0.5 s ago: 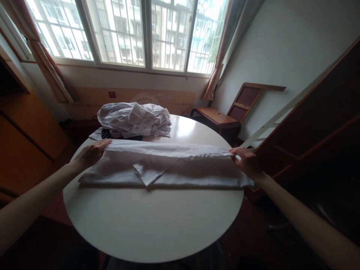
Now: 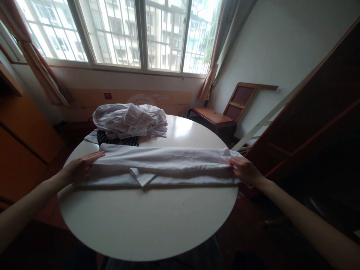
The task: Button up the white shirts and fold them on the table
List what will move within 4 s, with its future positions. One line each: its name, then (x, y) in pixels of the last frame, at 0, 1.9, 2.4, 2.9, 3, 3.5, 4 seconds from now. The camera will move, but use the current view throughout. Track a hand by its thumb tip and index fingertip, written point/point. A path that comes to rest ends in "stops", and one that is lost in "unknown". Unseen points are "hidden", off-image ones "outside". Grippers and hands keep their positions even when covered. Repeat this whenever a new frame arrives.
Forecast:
left hand: (94, 162)/(104, 153) (105, 145)/(101, 151) (103, 144)/(101, 149) (103, 144)/(102, 147) (103, 143)/(102, 146) (110, 145)/(106, 141) (164, 160)/(163, 152)
right hand: (233, 165)/(231, 167) (223, 152)/(229, 156) (222, 148)/(225, 153) unknown

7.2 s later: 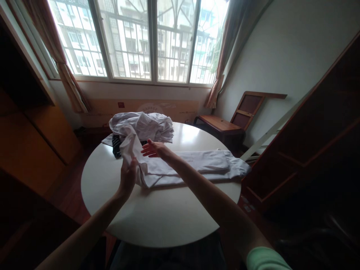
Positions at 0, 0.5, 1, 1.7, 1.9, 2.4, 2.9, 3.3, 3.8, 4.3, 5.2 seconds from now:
white collared shirt: (181, 167) (170, 167) (176, 169) (186, 170) (186, 172) (187, 170) (188, 169) (188, 169) (185, 169) (184, 168) (191, 166)
right hand: (147, 142)/(142, 151) (136, 192)/(137, 174) unknown

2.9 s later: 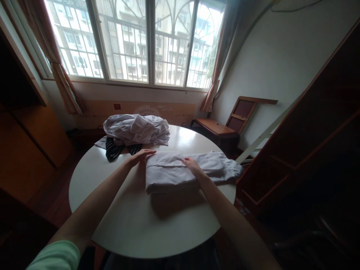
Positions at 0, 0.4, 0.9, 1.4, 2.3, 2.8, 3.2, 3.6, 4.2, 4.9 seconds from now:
white collared shirt: (183, 173) (184, 173) (180, 173) (179, 172) (186, 170) (191, 170) (192, 169) (187, 170) (186, 175) (186, 198)
left hand: (155, 153)/(152, 156) (153, 155)/(150, 157) (165, 179)/(161, 160) (164, 185)/(158, 171) (170, 179)/(165, 167) (193, 175)/(190, 164) (193, 172)/(189, 161) (175, 164)/(169, 155) (173, 169)/(170, 160) (184, 232)/(190, 203)
right hand: (181, 160)/(182, 161) (180, 160)/(182, 161) (179, 165)/(180, 161) (179, 166)/(181, 161) (209, 164)/(212, 159) (210, 164)/(213, 159) (210, 164)/(213, 159) (210, 164)/(213, 159) (226, 171)/(230, 164) (215, 200)/(221, 200)

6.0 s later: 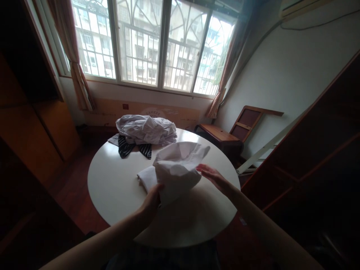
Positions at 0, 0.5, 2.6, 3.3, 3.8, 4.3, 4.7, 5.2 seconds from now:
white collared shirt: (174, 173) (172, 178) (175, 174) (175, 181) stops
left hand: (165, 184)/(168, 184) (170, 192)/(170, 181) unknown
right hand: (201, 171)/(196, 167) (196, 177)/(189, 167) (182, 159)/(185, 158) (192, 158)/(192, 158) (188, 156)/(190, 159) (188, 158)/(190, 154) (194, 154)/(198, 155) (196, 154)/(194, 157)

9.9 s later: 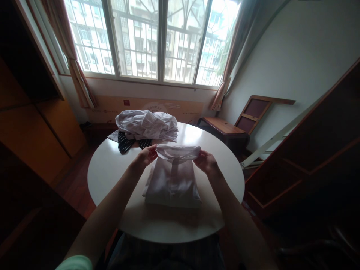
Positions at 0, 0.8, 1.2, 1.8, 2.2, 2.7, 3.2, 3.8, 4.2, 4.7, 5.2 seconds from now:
right hand: (198, 151)/(198, 147) (196, 149)/(197, 145) (194, 147)/(192, 146) (190, 155)/(191, 146) (189, 155)/(191, 143) (201, 146)/(194, 146) (197, 149)/(197, 147) (196, 148)/(198, 147) (195, 148)/(196, 148) (197, 148)/(197, 147) (199, 146)/(198, 143)

